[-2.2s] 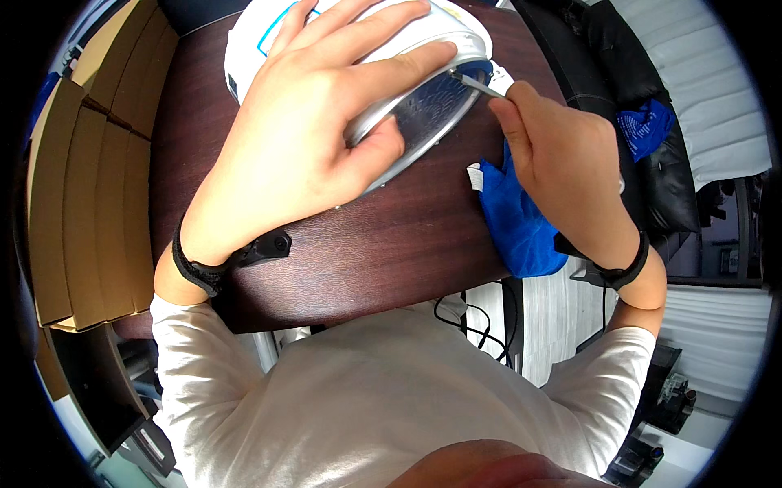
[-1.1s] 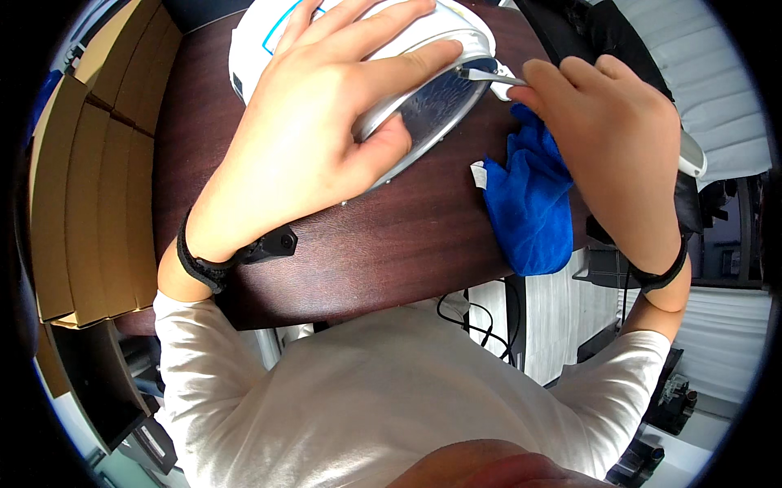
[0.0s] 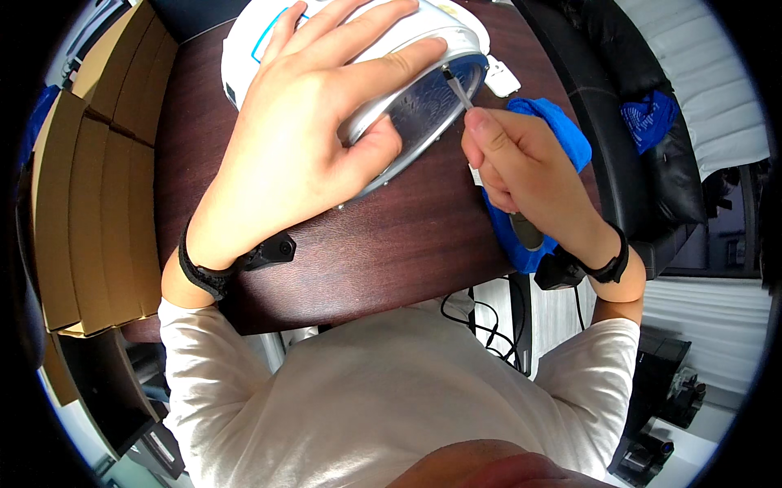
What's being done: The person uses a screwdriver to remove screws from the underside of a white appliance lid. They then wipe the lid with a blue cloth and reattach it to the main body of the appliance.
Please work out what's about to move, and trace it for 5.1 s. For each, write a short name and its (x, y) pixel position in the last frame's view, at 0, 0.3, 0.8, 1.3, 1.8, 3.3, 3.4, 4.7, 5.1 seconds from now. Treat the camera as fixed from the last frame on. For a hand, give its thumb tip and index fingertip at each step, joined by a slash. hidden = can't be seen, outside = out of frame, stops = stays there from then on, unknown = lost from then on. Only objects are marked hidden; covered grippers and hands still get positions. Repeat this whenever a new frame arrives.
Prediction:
flathead screwdriver with gray and white handle: (491, 144) (490, 143) (538, 118) (510, 146) (486, 157) (501, 180) (501, 183) (490, 159) (512, 132)
right hand: (470, 110)/(478, 173) (470, 108)/(476, 168) (482, 111)/(506, 113) (494, 117)/(488, 160) (468, 109)/(475, 174) (472, 98)/(489, 175) (470, 97)/(490, 171) (469, 108)/(482, 174) (467, 110)/(486, 118)

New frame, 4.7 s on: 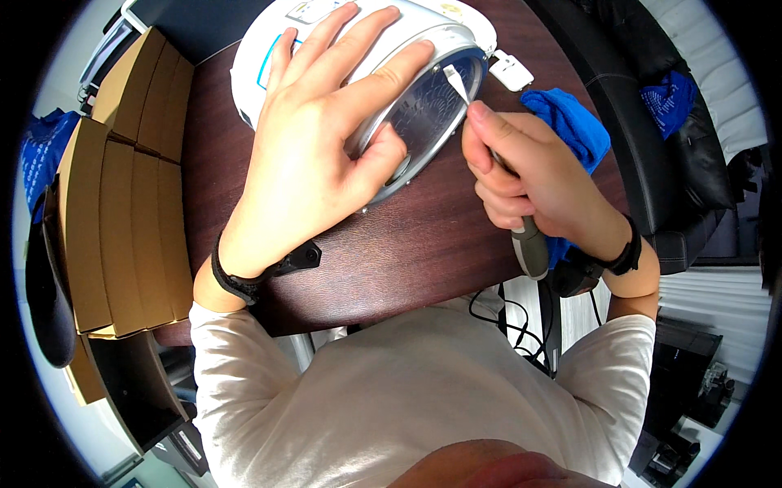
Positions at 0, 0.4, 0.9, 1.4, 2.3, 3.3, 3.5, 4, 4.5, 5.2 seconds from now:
flathead screwdriver with gray and white handle: (495, 154) (518, 125) (508, 142) (486, 151) (492, 146) (498, 148) (499, 148) (542, 99) (500, 150) (540, 93)
right hand: (469, 105)/(488, 170) (469, 107)/(491, 113) (490, 94)/(496, 155) (459, 105)/(472, 169) (455, 106)/(475, 158) (462, 102)/(476, 164) (465, 101)/(477, 165) (488, 102)/(501, 90) (468, 100)/(478, 162) (481, 96)/(507, 93)

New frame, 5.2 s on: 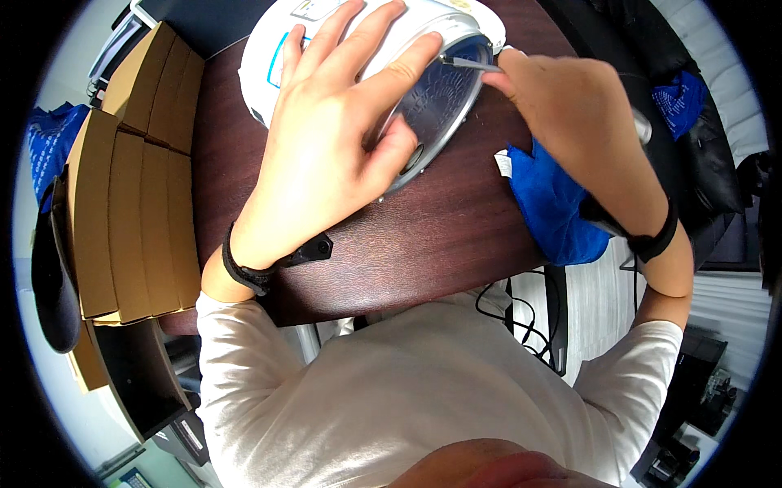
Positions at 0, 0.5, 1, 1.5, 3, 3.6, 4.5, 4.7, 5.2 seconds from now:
flathead screwdriver with gray and white handle: (547, 85) (537, 100) (534, 84) (515, 122) (516, 123) (522, 121) (515, 138) (520, 130) (567, 102)
right hand: (488, 87)/(515, 86) (542, 60)/(529, 122) (549, 25)/(523, 95) (461, 97)/(479, 120) (462, 83)/(496, 133) (452, 84)/(505, 123) (458, 76)/(514, 147) (454, 86)/(506, 128) (490, 73)/(531, 104)

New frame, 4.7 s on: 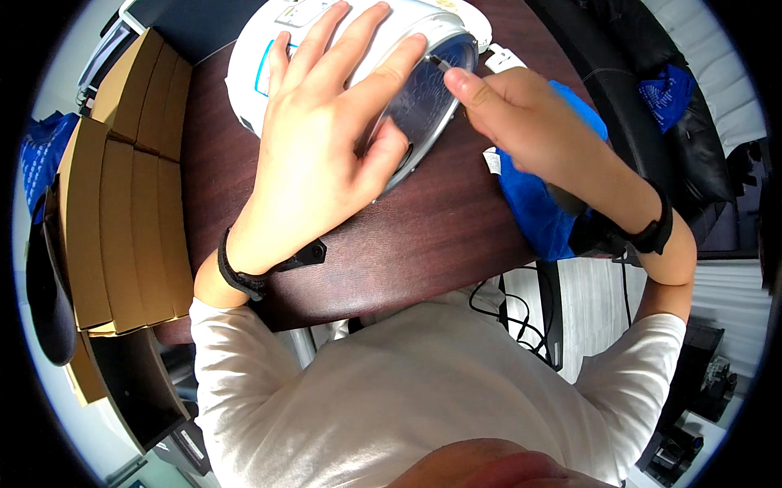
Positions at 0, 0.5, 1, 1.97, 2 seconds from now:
flathead screwdriver with gray and white handle: (507, 126) (553, 97) (499, 137) stops
right hand: (440, 84)/(493, 124) (476, 70)/(517, 100) (445, 72)/(491, 144) stops

